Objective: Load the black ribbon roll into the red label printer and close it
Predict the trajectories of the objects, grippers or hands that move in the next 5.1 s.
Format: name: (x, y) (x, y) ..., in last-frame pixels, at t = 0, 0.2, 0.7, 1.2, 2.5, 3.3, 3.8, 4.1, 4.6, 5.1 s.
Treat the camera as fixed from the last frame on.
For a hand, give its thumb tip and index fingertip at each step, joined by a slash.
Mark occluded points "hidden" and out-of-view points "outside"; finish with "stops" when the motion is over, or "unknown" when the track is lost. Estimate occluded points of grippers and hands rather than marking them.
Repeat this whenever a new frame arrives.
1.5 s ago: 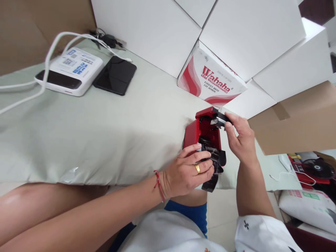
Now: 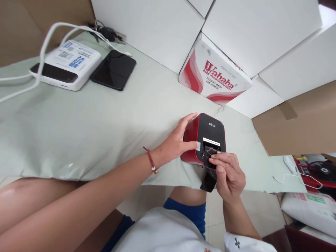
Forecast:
black ribbon roll: (209, 155) (210, 155) (208, 144) (208, 139) (241, 172) (209, 148) (207, 147) (207, 147) (213, 162) (213, 162)
left hand: (197, 143)/(199, 115) (194, 143)/(196, 113) (195, 143)/(196, 120) (196, 143)/(195, 123) (197, 142)/(196, 125) (196, 155)/(204, 139) (206, 167)/(214, 169) (206, 167)/(215, 170) (201, 159)/(219, 156) (189, 142)/(205, 137)
right hand: (218, 167)/(209, 162) (216, 166)/(209, 162) (224, 146)/(218, 144) (208, 139)/(204, 135) (244, 174)/(231, 165) (205, 139)/(200, 140) (236, 117)/(230, 109) (229, 121)/(226, 109) (222, 143)/(212, 140) (221, 143)/(211, 140)

